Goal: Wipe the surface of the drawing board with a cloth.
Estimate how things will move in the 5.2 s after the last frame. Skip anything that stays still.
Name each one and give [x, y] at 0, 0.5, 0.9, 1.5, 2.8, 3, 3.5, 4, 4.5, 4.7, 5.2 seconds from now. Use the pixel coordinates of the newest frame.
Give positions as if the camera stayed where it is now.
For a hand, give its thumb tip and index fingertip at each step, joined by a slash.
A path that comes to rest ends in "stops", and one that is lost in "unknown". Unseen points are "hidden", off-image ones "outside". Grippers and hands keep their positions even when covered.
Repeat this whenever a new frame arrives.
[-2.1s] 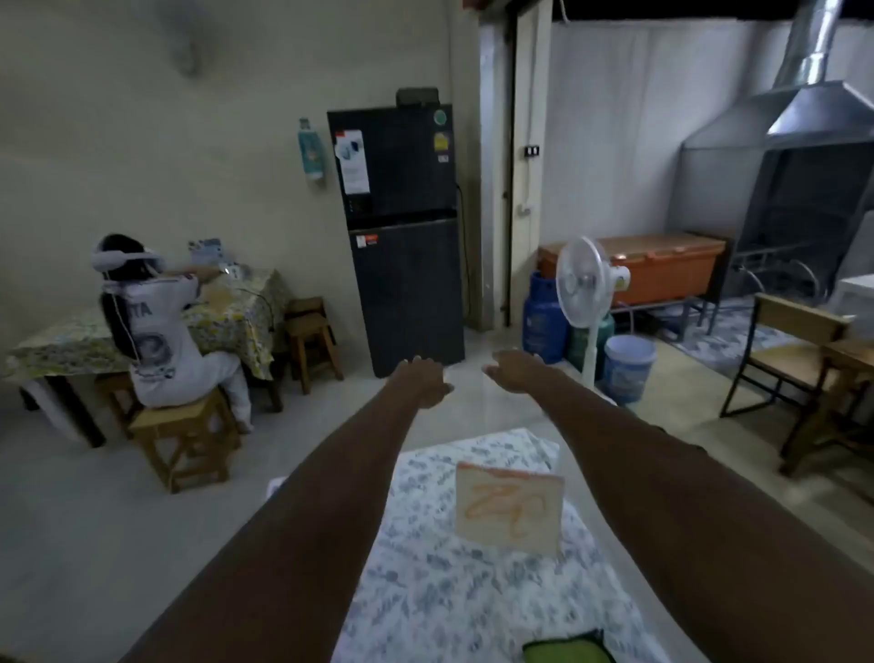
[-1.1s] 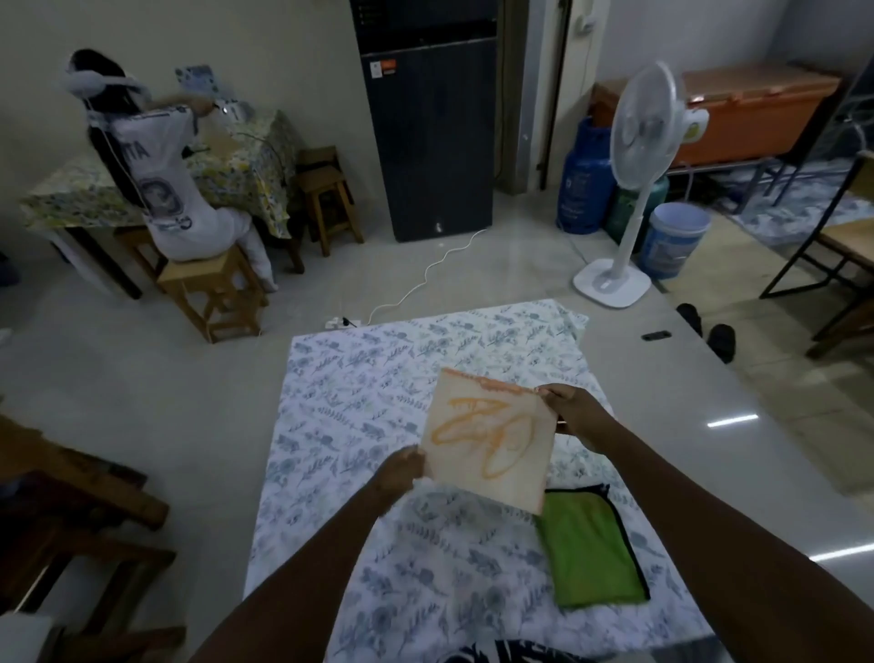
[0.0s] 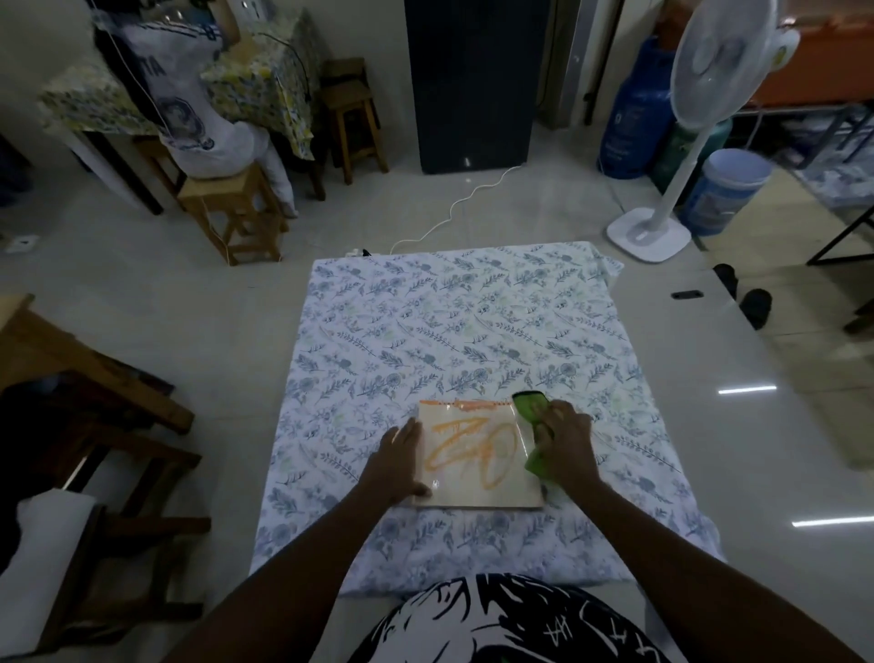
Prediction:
green cloth with black trim: [538, 433] [497, 447] [492, 461] [460, 417] [402, 410] [412, 464] [451, 475] [429, 429] [435, 433] [488, 483] [491, 464]
left hand: [431, 496]/[414, 423] [428, 497]/[417, 424] [429, 496]/[418, 423] [427, 497]/[416, 425] [427, 490]/[380, 440] [423, 487]/[378, 438] [427, 491]/[394, 432] [426, 491]/[414, 436] [427, 494]/[413, 439] [424, 490]/[418, 430] [428, 490]/[440, 445]
right hand: [537, 443]/[537, 414] [511, 480]/[481, 447] [505, 487]/[475, 461] [478, 457]/[461, 410] [440, 450]/[413, 415] [452, 486]/[416, 472] [479, 510]/[450, 495] [466, 476]/[429, 433] [462, 472]/[430, 425] [505, 515]/[477, 491] [517, 510]/[483, 469]

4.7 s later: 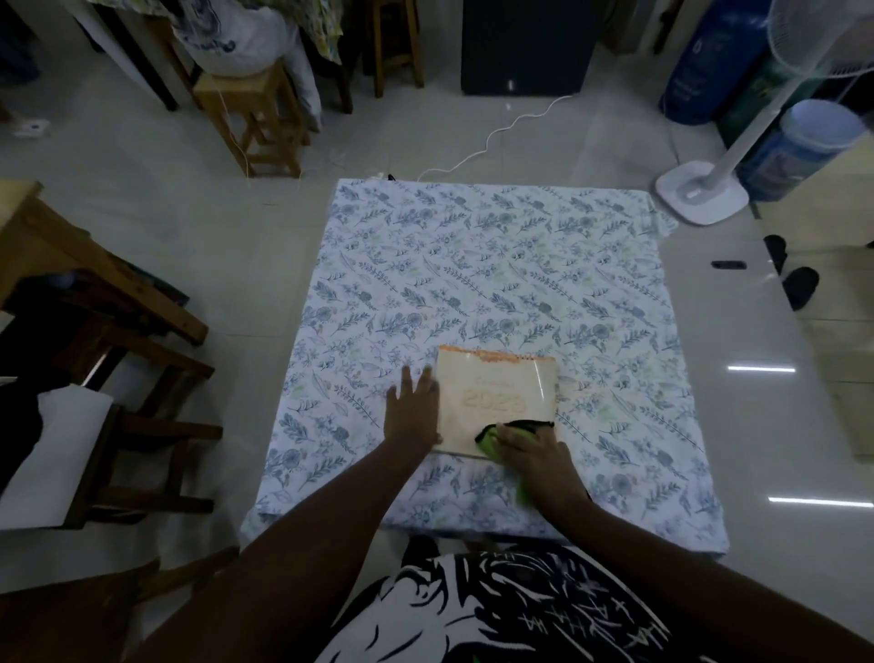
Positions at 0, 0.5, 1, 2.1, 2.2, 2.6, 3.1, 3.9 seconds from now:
green cloth with black trim: [512, 443] [515, 423] [529, 397] [485, 407] [492, 409] [492, 383] [454, 364] [450, 431]
left hand: [436, 434]/[436, 374] [440, 434]/[457, 392] [442, 436]/[458, 392] [448, 447]/[461, 395] [448, 454]/[459, 395] [441, 449]/[416, 397] [439, 448]/[398, 372] [436, 446]/[396, 375]
right hand: [515, 468]/[489, 442] [527, 466]/[499, 422] [529, 427]/[518, 376] [500, 443]/[468, 397] [506, 436]/[468, 401] [492, 416]/[476, 363] [462, 390]/[434, 356] [449, 440]/[427, 427]

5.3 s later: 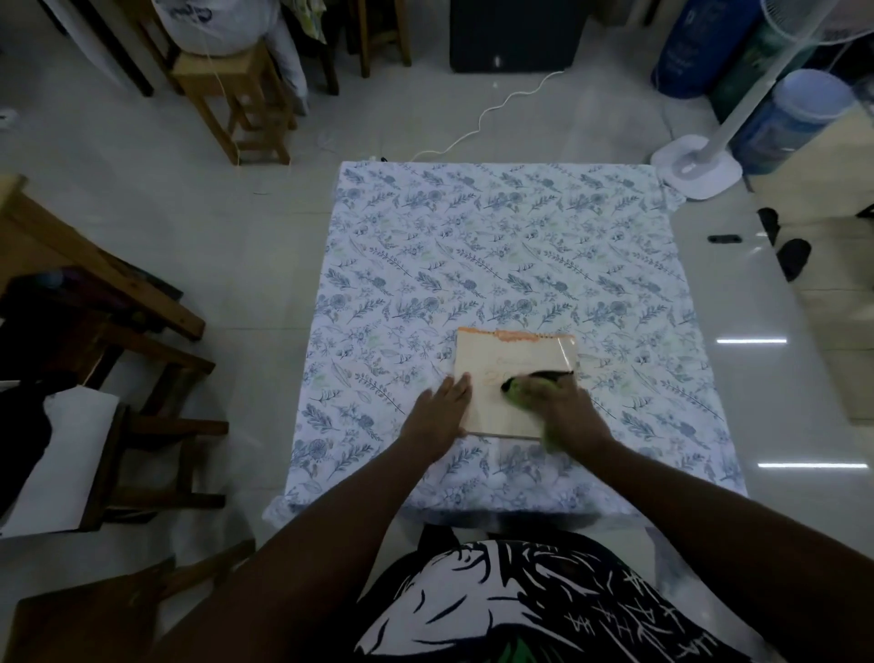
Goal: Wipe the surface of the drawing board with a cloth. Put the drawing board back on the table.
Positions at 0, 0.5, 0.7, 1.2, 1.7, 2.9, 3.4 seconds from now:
cream drawing board with orange top edge: [516, 385] [517, 385] [517, 386] [519, 389] [531, 390] [526, 311] [467, 234]
green cloth with black trim: [533, 394] [557, 413] [602, 379] [654, 414] [654, 414] [654, 414] hidden
left hand: [461, 431]/[465, 379] [463, 419]/[466, 380] [484, 424]/[469, 383] [479, 375]/[454, 359] [472, 375]/[475, 380] [466, 263]/[456, 295] [395, 166]/[396, 189]
right hand: [543, 413]/[516, 377] [566, 442]/[534, 401] [592, 409]/[584, 356] [563, 369]/[574, 357] [576, 366]/[593, 364] [597, 268]/[606, 299] [535, 171]/[529, 210]

